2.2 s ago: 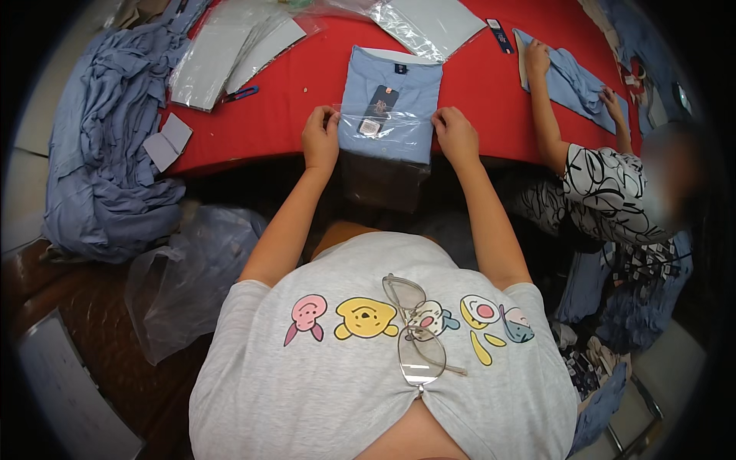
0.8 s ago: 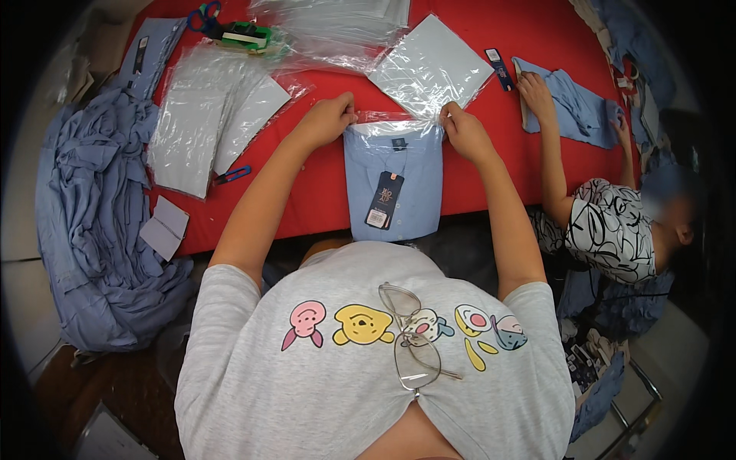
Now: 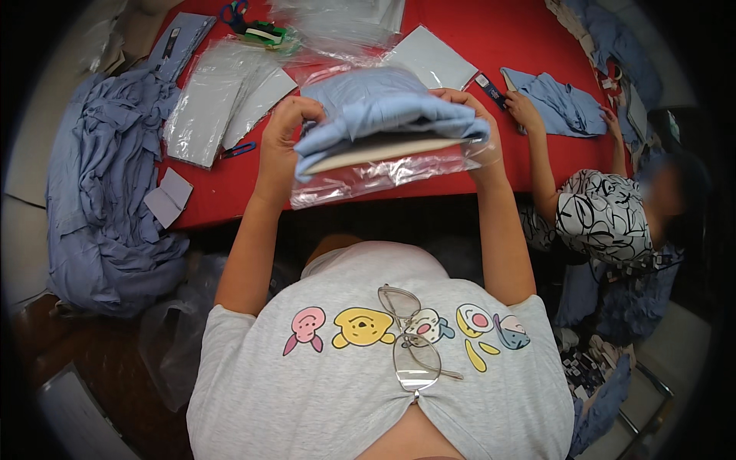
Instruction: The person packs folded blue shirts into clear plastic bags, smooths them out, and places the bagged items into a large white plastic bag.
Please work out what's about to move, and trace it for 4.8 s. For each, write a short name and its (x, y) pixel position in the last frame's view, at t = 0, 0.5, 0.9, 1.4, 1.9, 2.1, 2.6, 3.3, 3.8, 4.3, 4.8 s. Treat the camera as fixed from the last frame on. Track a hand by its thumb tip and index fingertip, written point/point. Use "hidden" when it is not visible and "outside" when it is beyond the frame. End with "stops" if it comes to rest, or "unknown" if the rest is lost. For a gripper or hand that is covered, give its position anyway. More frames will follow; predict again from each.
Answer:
folded blue shirt with tag: (385, 118) (361, 137) (362, 135) (366, 112) (365, 114) (367, 114) (366, 114) (365, 122) (368, 124) (373, 143) (374, 119)
clear plastic bag: (388, 132) (363, 141) (364, 141) (365, 128) (365, 122) (367, 123) (368, 129) (368, 134) (368, 139) (374, 156) (375, 136)
left hand: (333, 141)/(323, 121) (374, 191)/(379, 166) (382, 188)/(386, 159) (372, 158)/(367, 151) (387, 169)/(379, 166) (387, 170)/(380, 167) (356, 125)/(361, 117) (377, 125)/(373, 101) (383, 129)/(381, 97) (402, 182)/(409, 150) (401, 159)/(411, 130)
right hand: (439, 116)/(437, 99) (419, 186)/(419, 184) (406, 185)/(406, 190) (398, 193)/(404, 188) (392, 155)/(396, 149) (395, 157)/(400, 159) (447, 200)/(448, 195) (362, 101)/(359, 79) (399, 174)/(395, 149) (414, 220)/(414, 208) (416, 202)/(417, 198)

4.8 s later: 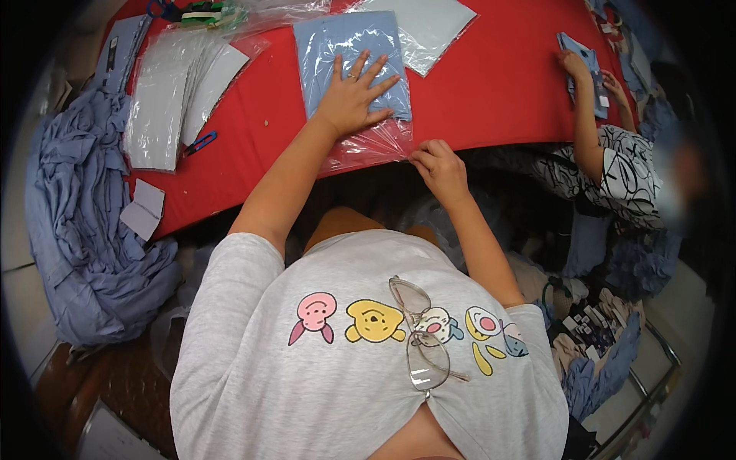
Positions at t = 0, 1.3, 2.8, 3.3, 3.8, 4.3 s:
right hand: (415, 161)/(416, 156) (335, 172)/(338, 164) (396, 138)/(377, 111) (416, 158)/(395, 140) (404, 95)/(402, 104) (396, 83)/(403, 60)

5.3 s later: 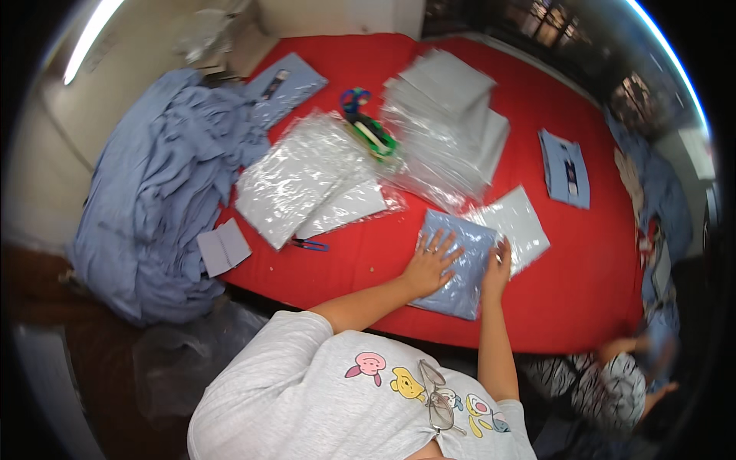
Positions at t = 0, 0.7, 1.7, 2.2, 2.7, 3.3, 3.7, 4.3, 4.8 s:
folded blue shirt with tag: (455, 264) (358, 246) (274, 87) stops
clear plastic bag: (455, 264) (363, 244) (274, 87) stops
folded blue shirt with tag: (566, 169) (566, 169) (566, 169) (566, 169) (566, 169) (566, 169) (556, 150) (522, 155) (412, 288)
clear plastic bag: hidden hidden (417, 159) (419, 242) (438, 319) (492, 322) (490, 364) (500, 363) (471, 355)
left hand: (453, 274)/(464, 247) (345, 243)/(348, 232) (296, 140)/(308, 141) (386, 216)/(395, 222) (438, 301)/(450, 297) (527, 176)/(521, 179) (554, 151)/(545, 146) (502, 157)/(487, 138) (391, 286)/(386, 270)
right hand: (489, 248)/(499, 237) (367, 202)/(375, 176) (433, 167)/(435, 161) (392, 298)/(395, 295) (479, 309)/(492, 278) (502, 347)/(496, 348) (480, 378)/(477, 379) (507, 377)/(502, 378) (477, 375)/(472, 372)

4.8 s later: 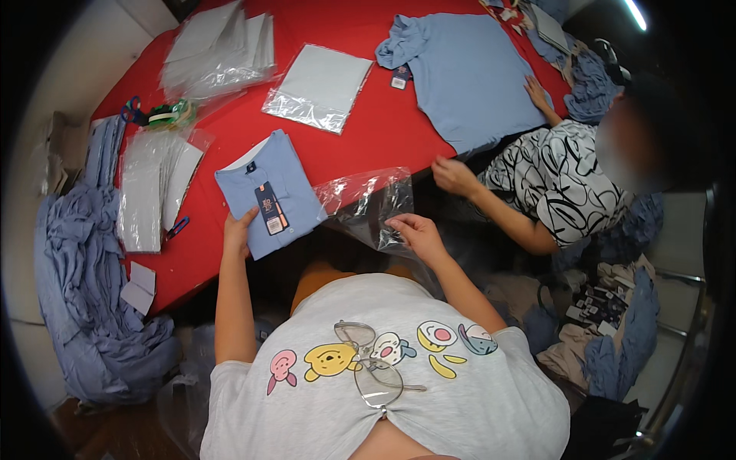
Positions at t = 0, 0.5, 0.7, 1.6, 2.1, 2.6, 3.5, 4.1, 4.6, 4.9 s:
clear plastic bag: (370, 209) (353, 208) (358, 219) (429, 286) (410, 267) (330, 251) (280, 251) (215, 260) (231, 280) (239, 273)
left hand: (256, 208)/(249, 199) (292, 209)/(275, 181) (303, 209)/(290, 182) (240, 221)/(239, 221) (302, 235)/(271, 193) (304, 245)/(315, 249) (233, 263)/(225, 251) (251, 272)/(219, 248) (205, 289)/(217, 288) (192, 268)/(204, 271)
right hand: (392, 223)/(387, 224) (381, 226)/(371, 216) (391, 227)/(381, 220) (442, 318)/(442, 316) (403, 263)/(393, 257) (384, 271)/(369, 255) (344, 195)/(337, 199) (238, 241)/(234, 237) (249, 251)/(234, 234) (264, 240)/(265, 240)

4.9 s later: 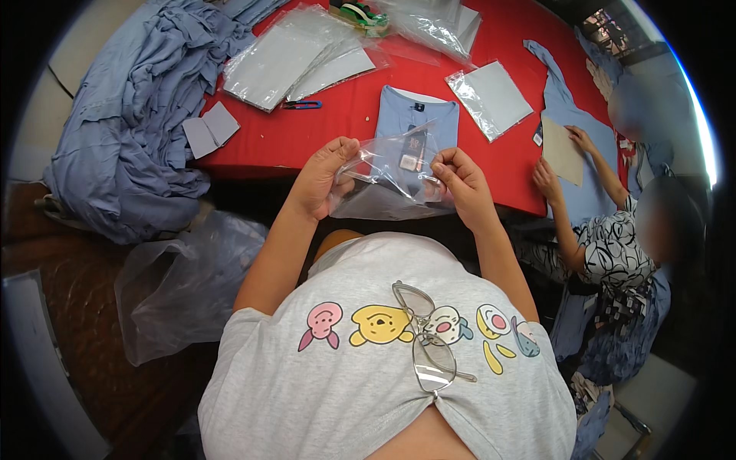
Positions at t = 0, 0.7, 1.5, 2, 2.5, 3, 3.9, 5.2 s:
clear plastic bag: (389, 176) (416, 207) (410, 204) (405, 200) (421, 184) (437, 199) (412, 193) (431, 199)
left hand: (348, 137)/(354, 149) (428, 187)/(433, 174) (389, 207)/(398, 195) (381, 213)/(386, 204) (408, 193)/(413, 179) (402, 227)/(409, 220) (389, 153)/(371, 177) (407, 205)/(408, 204)
right hand: (434, 167)/(432, 169) (439, 197)/(442, 192) (487, 177)/(485, 174) (430, 157)/(422, 160) (474, 177)/(467, 180) (493, 173)/(485, 176) (451, 186)/(444, 201) (455, 185)/(458, 182)

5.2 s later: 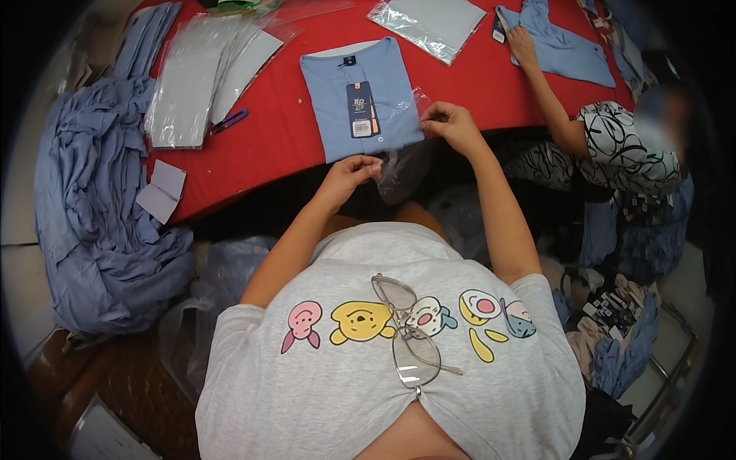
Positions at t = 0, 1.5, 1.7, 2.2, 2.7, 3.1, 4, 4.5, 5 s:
clear plastic bag: (403, 149) (375, 161) (378, 156) (393, 211) (375, 220) (371, 216) (376, 219) (367, 210) (377, 198)
left hand: (379, 168)/(381, 164) (324, 129)/(318, 125) (354, 156)/(341, 138) (364, 224)/(363, 219) (337, 237)/(339, 228) (329, 239)/(333, 228) (344, 191)/(334, 199) (324, 203)/(342, 175) (346, 206)/(358, 178)
right hand: (423, 124)/(424, 120) (416, 115)/(415, 89) (409, 132)/(404, 117) (458, 204)/(436, 207) (357, 180)/(362, 175) (356, 172)/(362, 172) (365, 212)/(353, 187) (364, 222)/(363, 220) (416, 198)/(409, 192)

